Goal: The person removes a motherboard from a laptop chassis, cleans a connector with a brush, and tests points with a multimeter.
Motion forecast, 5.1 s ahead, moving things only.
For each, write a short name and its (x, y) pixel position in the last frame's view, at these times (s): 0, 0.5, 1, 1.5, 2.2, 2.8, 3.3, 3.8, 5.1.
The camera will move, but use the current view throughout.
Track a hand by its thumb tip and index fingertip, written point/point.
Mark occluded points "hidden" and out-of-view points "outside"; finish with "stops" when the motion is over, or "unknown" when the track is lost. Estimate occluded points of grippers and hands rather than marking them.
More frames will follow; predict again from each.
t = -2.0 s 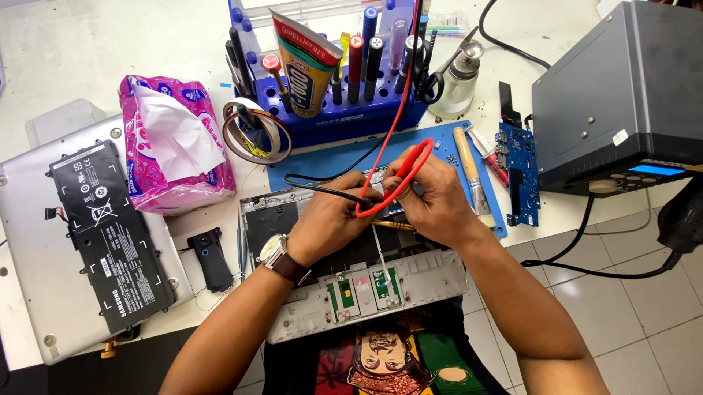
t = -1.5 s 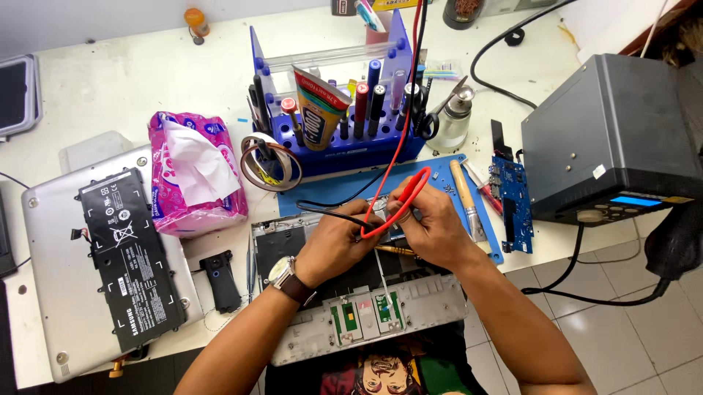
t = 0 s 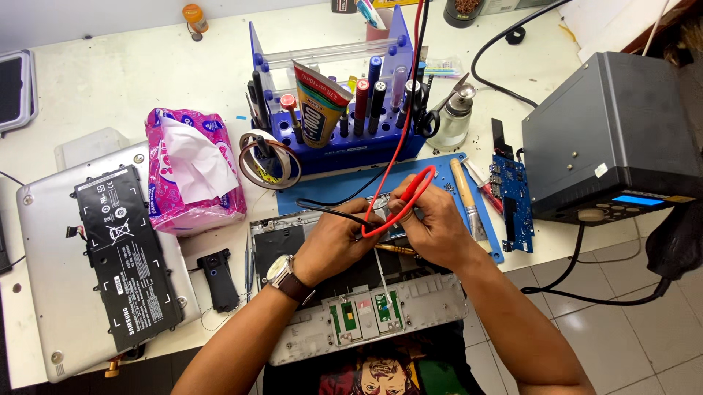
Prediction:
red multimeter probe with lead: (411, 191) (391, 214) (387, 212) (397, 200) (378, 185) (425, 171) (439, 213) (466, 194) (448, 151)
black multimeter probe with lead: (358, 221) (352, 209) (348, 208) (340, 191) (342, 186) (356, 198) (404, 236) (453, 196) (437, 143)
left hand: (380, 234)/(383, 230) (376, 228)/(380, 220) (378, 223)/(381, 214) (368, 206)/(370, 204) (361, 209)/(368, 202) (371, 227)/(376, 222) (397, 259)/(392, 248) (394, 217)/(391, 194) (366, 142)/(360, 111)
right hand: (392, 201)/(389, 209) (385, 222)/(378, 212) (385, 225)/(377, 219) (397, 210)/(394, 202) (394, 177)/(392, 184) (418, 185)/(402, 164) (402, 234)/(405, 191) (451, 212)/(438, 208) (425, 150)/(423, 166)

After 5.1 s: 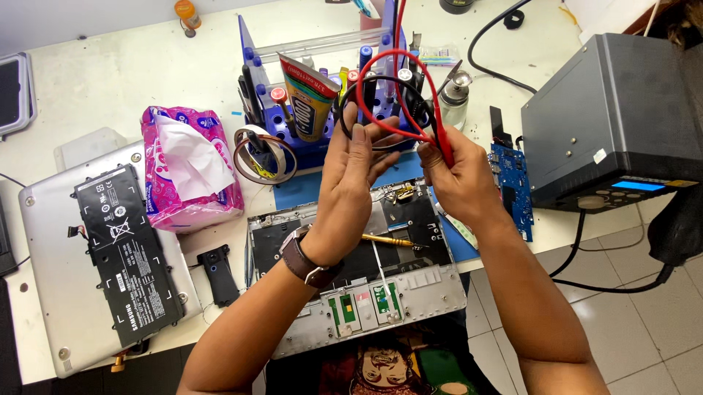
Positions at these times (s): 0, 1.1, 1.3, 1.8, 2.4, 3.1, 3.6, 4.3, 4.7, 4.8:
red multimeter probe with lead: (443, 140) (406, 133) (409, 135) (412, 139) (425, 136) (409, 138) (404, 136) (416, 143) (419, 149) (419, 149)
black multimeter probe with lead: (432, 132) (399, 132) (402, 133) (404, 136) (418, 136) (401, 138) (396, 133) (409, 153) stops
gold screwdriver: (389, 240) (389, 240) (389, 240) (389, 240) (389, 240) (389, 240) (389, 240) (389, 240) (375, 231) (380, 233)
left hand: (359, 133)/(353, 102) (388, 159)/(338, 110) (388, 157)/(346, 117) (378, 160)/(355, 133) (384, 171)/(354, 134) (389, 184)/(373, 150) (382, 196)/(381, 164) (369, 231)/(372, 211) (362, 236)/(358, 232) (362, 235)/(357, 234)
right hand: (419, 139)/(418, 157) (399, 137)/(418, 146) (403, 144)/(419, 147) (406, 166)/(402, 124) (421, 149)/(411, 122) (401, 147)/(393, 123) (398, 145)/(392, 120) (427, 155)/(426, 136) (391, 231)/(390, 216) (392, 245)/(393, 227)

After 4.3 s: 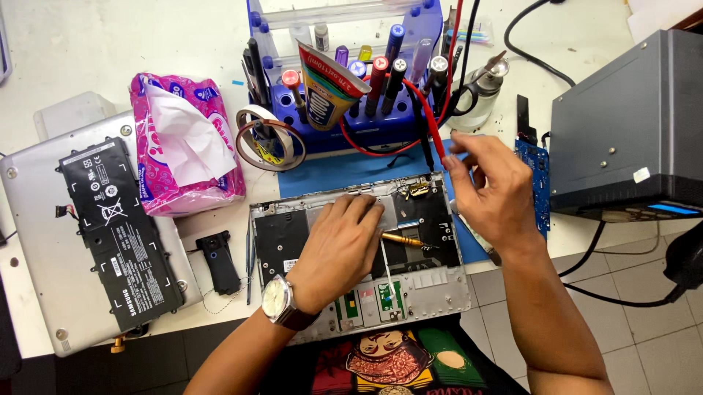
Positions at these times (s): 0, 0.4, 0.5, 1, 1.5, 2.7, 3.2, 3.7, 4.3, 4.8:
gold screwdriver: (402, 239) (385, 234) (390, 236) (391, 219) (458, 200) (456, 201) (458, 216) (458, 216) hidden hidden
open laptop chassis: (360, 260) (360, 260) (360, 260) (360, 260) (355, 249) stops
left hand: (378, 231)/(383, 209) (370, 236)/(365, 230) (370, 234)/(365, 231) (365, 231)/(363, 191) (396, 244)/(403, 216) (412, 286)/(405, 235) (362, 226)/(347, 195) (395, 189)/(377, 181) (394, 182)/(381, 179) (396, 184)/(384, 186)
right hand: (450, 156)/(451, 135) (402, 234)/(401, 216) (401, 246)/(403, 227) (405, 233)/(406, 230) (462, 223)/(459, 202) (446, 228)/(447, 219) (433, 286)/(441, 246) (435, 323)/(420, 272) (433, 310)/(420, 275) (445, 311)/(424, 273)

